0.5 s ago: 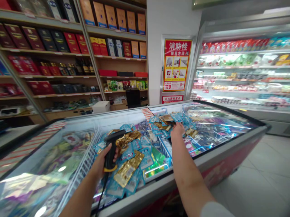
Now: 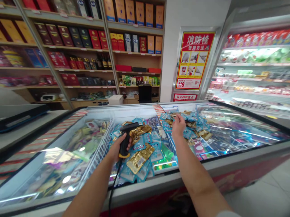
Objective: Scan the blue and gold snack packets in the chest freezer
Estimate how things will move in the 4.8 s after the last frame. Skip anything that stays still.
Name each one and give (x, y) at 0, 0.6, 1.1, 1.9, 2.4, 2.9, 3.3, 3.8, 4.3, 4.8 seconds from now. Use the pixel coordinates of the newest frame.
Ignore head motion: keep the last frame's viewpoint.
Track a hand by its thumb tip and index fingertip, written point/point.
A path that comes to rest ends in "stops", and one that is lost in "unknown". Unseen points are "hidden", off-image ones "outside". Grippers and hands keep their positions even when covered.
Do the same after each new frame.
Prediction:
gold snack packet: (141, 130) (138, 132) (137, 132) (146, 120) (147, 120) (182, 114) (185, 117) stops
gold snack packet: hidden hidden hidden hidden hidden hidden (145, 129) (145, 129) (145, 130) (151, 126)
right hand: (176, 117)/(175, 114) (143, 132)/(142, 132) (142, 132)/(142, 133) (154, 124)/(155, 124) (154, 123)/(155, 123) (181, 117)/(183, 120) (181, 117)/(182, 119) (150, 127)/(152, 124) (150, 128)/(150, 124) (158, 124)/(159, 123)

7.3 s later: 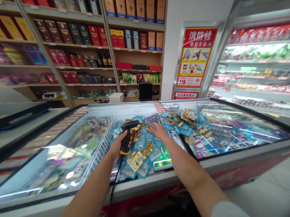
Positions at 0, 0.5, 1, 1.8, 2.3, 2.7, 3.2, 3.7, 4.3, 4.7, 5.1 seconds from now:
gold snack packet: (147, 128) (151, 128) (153, 127) (153, 118) (159, 115) (185, 112) (188, 114) stops
blue snack packet: hidden hidden hidden hidden hidden hidden hidden hidden (156, 133) (155, 132) (155, 127)
right hand: (150, 129)/(150, 125) (155, 125)/(155, 122) (158, 123)/(160, 123) (159, 121)/(159, 119) (164, 117)/(165, 117) (184, 116)/(186, 116) (183, 116)/(184, 118) (182, 117)/(183, 118) (156, 126)/(157, 124) (155, 137)/(156, 128) (157, 129)/(158, 123)

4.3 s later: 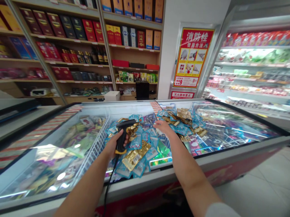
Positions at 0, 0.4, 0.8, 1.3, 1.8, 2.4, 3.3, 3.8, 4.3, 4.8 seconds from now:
blue snack packet: (153, 132) (151, 131) (151, 126) (154, 122) (149, 121) (149, 123) (178, 114) (176, 112) stops
blue snack packet: hidden hidden hidden hidden hidden hidden hidden hidden (146, 134) (145, 128)
right hand: (152, 126)/(154, 123) (151, 136)/(152, 128) (153, 128)/(154, 122) (154, 123)/(155, 120) (150, 126)/(151, 122) (151, 123)/(152, 121) (181, 116)/(180, 116) (179, 115)/(178, 115) (147, 136)/(149, 135) (150, 127)/(152, 125)

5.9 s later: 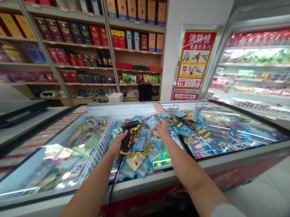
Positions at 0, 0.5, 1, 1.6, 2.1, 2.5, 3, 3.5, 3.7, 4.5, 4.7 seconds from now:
blue snack packet: (152, 122) (152, 129) (160, 123) (161, 123) (161, 123) hidden hidden hidden hidden hidden hidden
blue snack packet: hidden hidden hidden (150, 140) (150, 133) (154, 126) (153, 126) (149, 122) (149, 121) (159, 121) (159, 121)
right hand: (156, 124)/(158, 120) (153, 128)/(152, 125) (157, 127)/(156, 125) (154, 145)/(151, 136) (152, 138)/(150, 135) (158, 123)/(158, 120) (155, 126)/(156, 127) (152, 125)/(153, 125) (152, 124)/(153, 125) (163, 122)/(164, 121) (163, 121)/(164, 120)

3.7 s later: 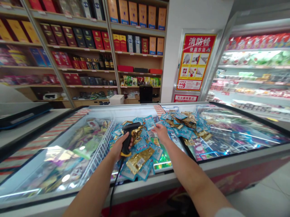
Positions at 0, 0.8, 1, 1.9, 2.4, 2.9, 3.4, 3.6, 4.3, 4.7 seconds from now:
blue snack packet: (150, 123) (160, 123) (160, 123) (160, 123) hidden hidden hidden hidden hidden hidden
blue snack packet: (157, 153) (157, 153) (157, 153) (157, 153) (153, 134) (154, 130) (152, 129) (154, 129) (151, 124) (162, 121)
right hand: (153, 126)/(153, 126) (164, 124)/(165, 123) (164, 123)/(164, 122) (152, 143)/(151, 141) (155, 129)/(154, 126) (158, 126)/(158, 123) (154, 128)/(155, 124) (155, 126)/(157, 124) (154, 126)/(157, 126) (164, 122)/(168, 122)

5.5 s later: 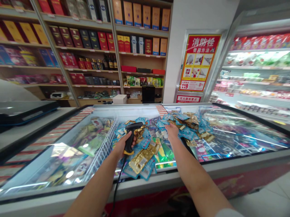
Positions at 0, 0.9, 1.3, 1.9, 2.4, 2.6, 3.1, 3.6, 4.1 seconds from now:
blue snack packet: (146, 135) (147, 134) (149, 130) (153, 127) (151, 125) (151, 124) (154, 132) (162, 125) (162, 124)
right hand: (166, 123)/(168, 122) (148, 135)/(149, 132) (153, 132)/(153, 127) (156, 128)/(155, 125) (155, 126)/(153, 126) (155, 126)/(153, 126) (157, 126)/(161, 127) (168, 125)/(171, 125) (148, 134)/(150, 135)

